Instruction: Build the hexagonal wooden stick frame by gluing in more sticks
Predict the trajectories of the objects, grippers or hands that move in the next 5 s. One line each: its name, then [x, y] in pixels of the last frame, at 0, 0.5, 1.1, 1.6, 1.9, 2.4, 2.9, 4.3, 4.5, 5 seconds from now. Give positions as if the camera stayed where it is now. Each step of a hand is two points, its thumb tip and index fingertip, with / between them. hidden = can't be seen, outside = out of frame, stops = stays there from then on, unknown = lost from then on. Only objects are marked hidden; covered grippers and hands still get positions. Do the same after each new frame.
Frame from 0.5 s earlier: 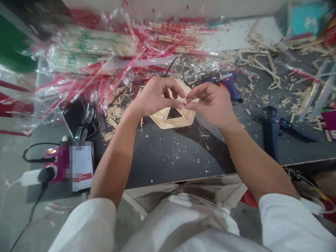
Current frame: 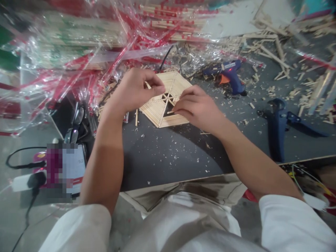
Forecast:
short wooden stick: [149, 85] [149, 88] [150, 88] [170, 102] [173, 107] [176, 109] hidden hidden hidden hidden
left hand: [167, 90]/[164, 92] [164, 93]/[163, 93] [166, 95]/[164, 95] [170, 102]/[169, 103] [172, 108]/[169, 112] [173, 112]/[169, 117] [173, 112]/[167, 117] [173, 111]/[167, 117] [173, 108]/[168, 113] [165, 112]/[163, 114]
right hand: [175, 108]/[169, 114] [172, 111]/[168, 116] [172, 111]/[166, 113] [172, 111]/[167, 112] [183, 96]/[180, 97] [182, 97]/[178, 100] [181, 98]/[179, 100] [181, 95]/[181, 97] [186, 87]/[185, 96] [184, 94]/[183, 96]

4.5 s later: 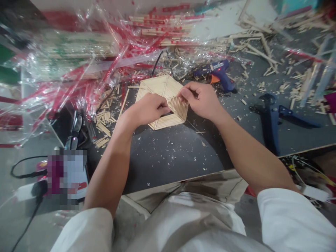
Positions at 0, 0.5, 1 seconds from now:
left hand: [167, 110]/[163, 115] [160, 115]/[158, 116] [152, 119]/[154, 118]

